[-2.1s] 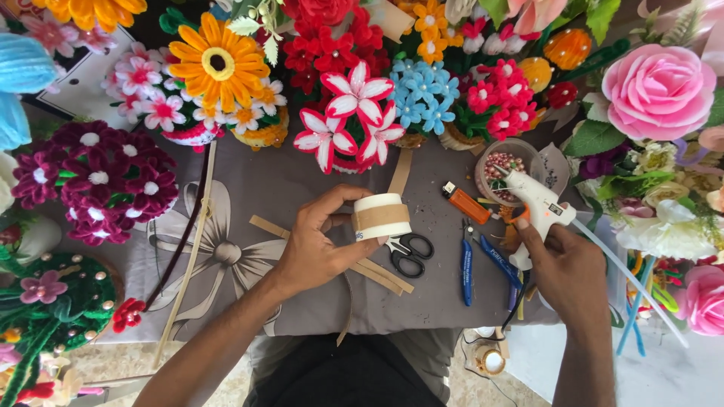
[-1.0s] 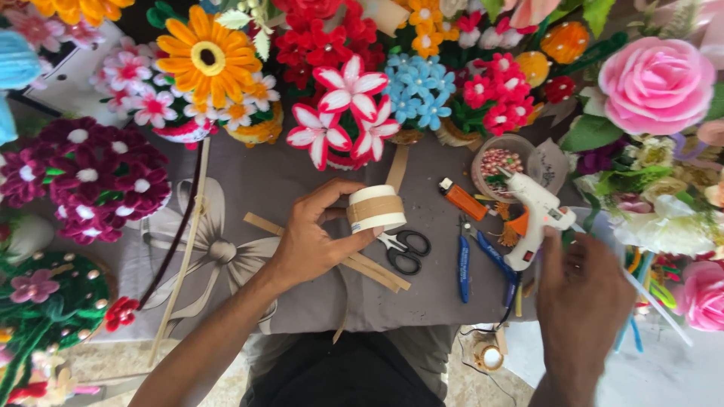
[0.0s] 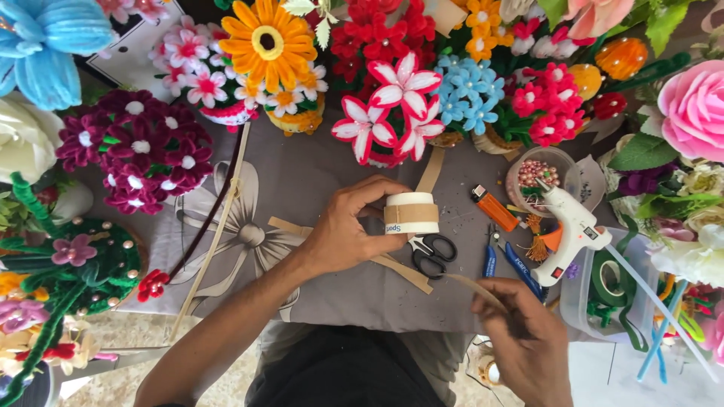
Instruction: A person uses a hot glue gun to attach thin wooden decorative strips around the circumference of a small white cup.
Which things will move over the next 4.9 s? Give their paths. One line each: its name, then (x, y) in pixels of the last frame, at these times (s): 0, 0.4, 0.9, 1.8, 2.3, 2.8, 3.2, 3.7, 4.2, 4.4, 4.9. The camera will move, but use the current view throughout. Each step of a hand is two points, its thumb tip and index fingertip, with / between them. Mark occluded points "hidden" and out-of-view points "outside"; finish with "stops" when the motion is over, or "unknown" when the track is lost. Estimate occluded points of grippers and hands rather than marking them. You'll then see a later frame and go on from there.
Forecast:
small white cup with tan band: (411, 214) (411, 220) (408, 225) (407, 226) (406, 226) (410, 226) (422, 228) (419, 235) (419, 234) (418, 232) (419, 240)
thin tan wooden strip: (481, 292) (478, 259) (459, 243) (456, 247) (454, 243) (457, 242) (474, 237) (482, 231) (480, 235) (480, 235) (465, 229)
left hand: (406, 240)/(410, 198) (407, 246)/(413, 200) (410, 248)/(420, 211) (410, 248)/(420, 211) (412, 246)/(419, 211) (404, 244)/(415, 209) (409, 249)/(430, 228) (416, 245)/(421, 211) (415, 242)/(422, 207) (416, 240)/(421, 205) (415, 248)/(425, 215)
right hand: (485, 315)/(470, 291) (490, 272)/(483, 260) (458, 260)/(453, 258) (426, 242)/(440, 260) (425, 239)/(456, 258) (428, 238)/(457, 254) (442, 231)/(466, 250) (465, 239)/(464, 215) (461, 241)/(457, 220) (458, 242)/(454, 221) (453, 244)/(441, 216)

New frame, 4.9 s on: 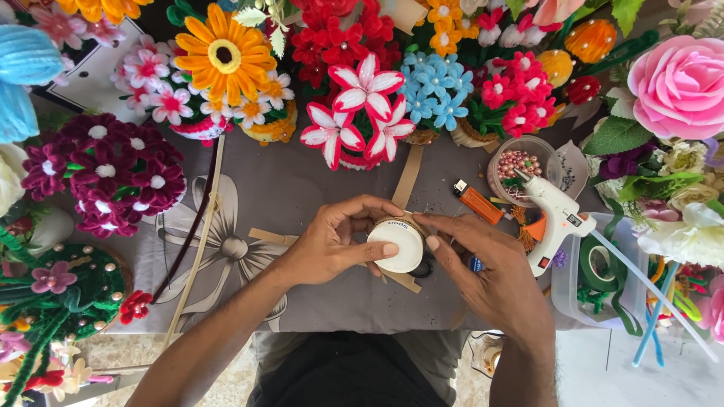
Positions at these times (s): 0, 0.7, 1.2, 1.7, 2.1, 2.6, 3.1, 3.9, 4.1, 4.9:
small white cup with tan band: (396, 243) (395, 240) (388, 222) (396, 225) (399, 235) (395, 236) (393, 240) (388, 235) (386, 228) (388, 225)
thin tan wooden strip: (436, 231) (429, 227) (451, 257) (453, 250) (460, 223) (441, 224) (434, 222) (430, 217) (413, 230) (388, 232)
left hand: (392, 253)/(401, 218) (390, 247)/(398, 209) (376, 226)/(390, 196) (384, 223)/(395, 205) (379, 238)/(404, 209) (388, 279)/(401, 211) (387, 281)/(401, 210) (388, 271)/(395, 208) (388, 262)/(392, 204) (383, 250)/(388, 207)
right hand: (428, 246)/(416, 217) (434, 240)/(416, 213) (403, 275)/(430, 198) (386, 261)/(424, 197) (394, 265)/(416, 214) (395, 265)/(405, 220) (387, 268)/(399, 215) (392, 260)/(400, 212) (399, 252)/(403, 203) (393, 242)/(400, 198)

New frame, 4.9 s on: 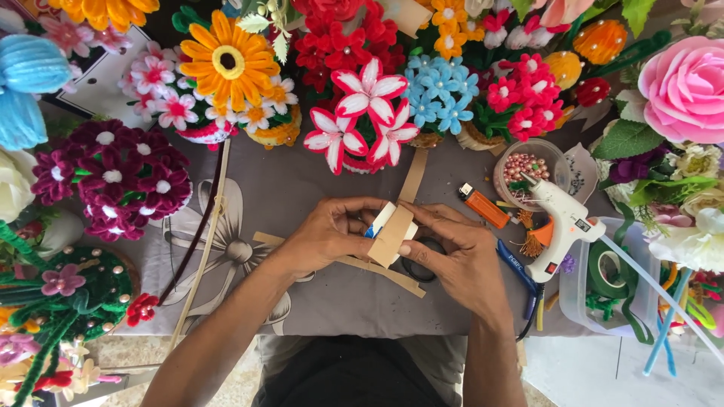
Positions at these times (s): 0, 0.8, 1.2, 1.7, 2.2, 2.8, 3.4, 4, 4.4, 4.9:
thin tan wooden strip: (391, 235) (381, 234) (379, 234) (378, 227) (378, 227) (380, 230) (402, 215) (403, 225) stops
left hand: (386, 253)/(392, 210) (385, 241)/(394, 212) (388, 239)/(396, 216) (388, 230)/(396, 222) (389, 226)/(396, 224) (388, 226)/(399, 232) (396, 272)/(401, 197) (397, 276)/(403, 202) (397, 276)/(402, 205) (391, 270)/(396, 214)
right hand: (397, 245)/(403, 201) (395, 240)/(401, 200) (398, 236)/(399, 201) (385, 252)/(400, 195) (384, 251)/(398, 200) (384, 259)/(398, 204) (417, 225)/(413, 201) (419, 230)/(407, 209) (417, 236)/(406, 213) (528, 252)/(568, 259)

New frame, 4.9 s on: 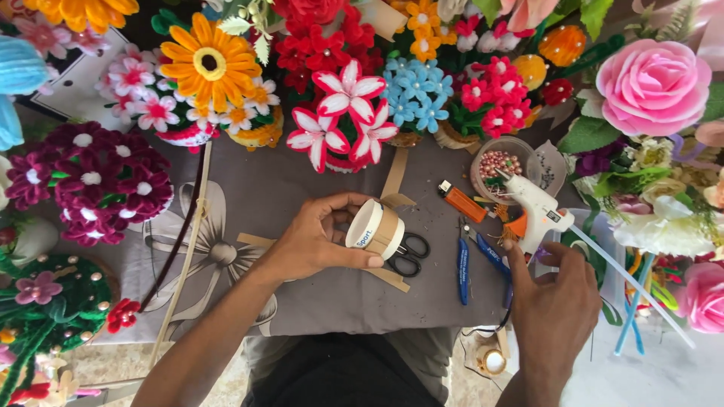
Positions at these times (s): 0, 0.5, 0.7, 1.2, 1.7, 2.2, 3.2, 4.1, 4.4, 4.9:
small white cup with tan band: (376, 231) (377, 238) (376, 230) (380, 224) (383, 221) (382, 212) (386, 220) (387, 213) stops
white hot glue gun: (537, 209) (538, 208) (544, 213) (532, 280) (474, 262) (461, 258) (464, 232) (466, 225) (467, 227) (468, 231)
thin tan wooden strip: (385, 224) (389, 232) (386, 225) (391, 220) (395, 216) (393, 207) (399, 214) (399, 208) stops
left hand: (377, 265)/(380, 212) (374, 276)/(391, 212) (374, 269)/(385, 203) (382, 262)/(390, 198) (384, 255)/(393, 193) (385, 247)/(388, 184) (384, 252)/(397, 195) (387, 243)/(395, 188) stops
right hand: (505, 244)/(542, 250) (519, 240)/(538, 248) (519, 247)/(539, 251) (498, 299)/(508, 253) (452, 283)/(447, 265) (440, 272)/(452, 261) (449, 254)/(456, 253) (450, 247)/(457, 248) (452, 249)/(463, 263) (452, 255)/(461, 261)

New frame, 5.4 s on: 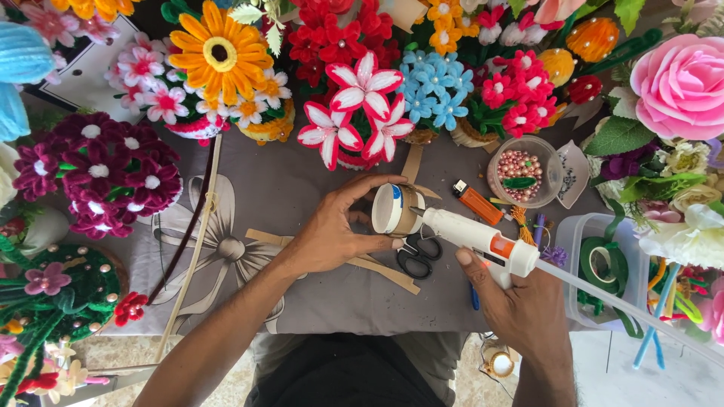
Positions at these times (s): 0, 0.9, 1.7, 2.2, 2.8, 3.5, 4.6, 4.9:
white hot glue gun: (483, 241) (483, 243) (481, 247) (480, 248) (488, 247) (566, 237) (565, 211) (560, 215)
right hand: (465, 263)/(474, 272) (465, 266)/(473, 267) (465, 271)/(470, 277) (463, 272)/(470, 286) (472, 268)/(479, 271) (540, 246)/(528, 273) (544, 220)/(559, 281) (543, 227)/(544, 264)

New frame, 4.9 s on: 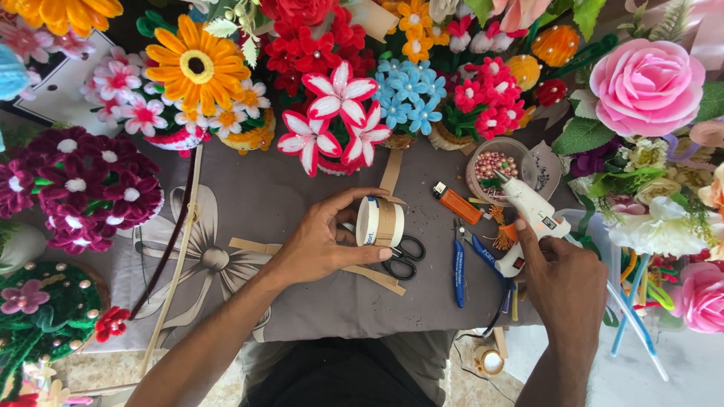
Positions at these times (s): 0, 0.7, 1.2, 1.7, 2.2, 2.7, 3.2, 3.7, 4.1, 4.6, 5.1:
thin tan wooden strip: (386, 217) (384, 216) (384, 224) (383, 225) (382, 227) (381, 229) (379, 229) (381, 227) (381, 226) (378, 222) (377, 229)
right hand: (519, 224)/(522, 259) (530, 234)/(543, 251) (406, 226)/(390, 203) (401, 225)/(385, 209) (398, 228)/(383, 211) (398, 232)/(384, 212) (376, 264)/(381, 214) (373, 258)/(385, 212) stops

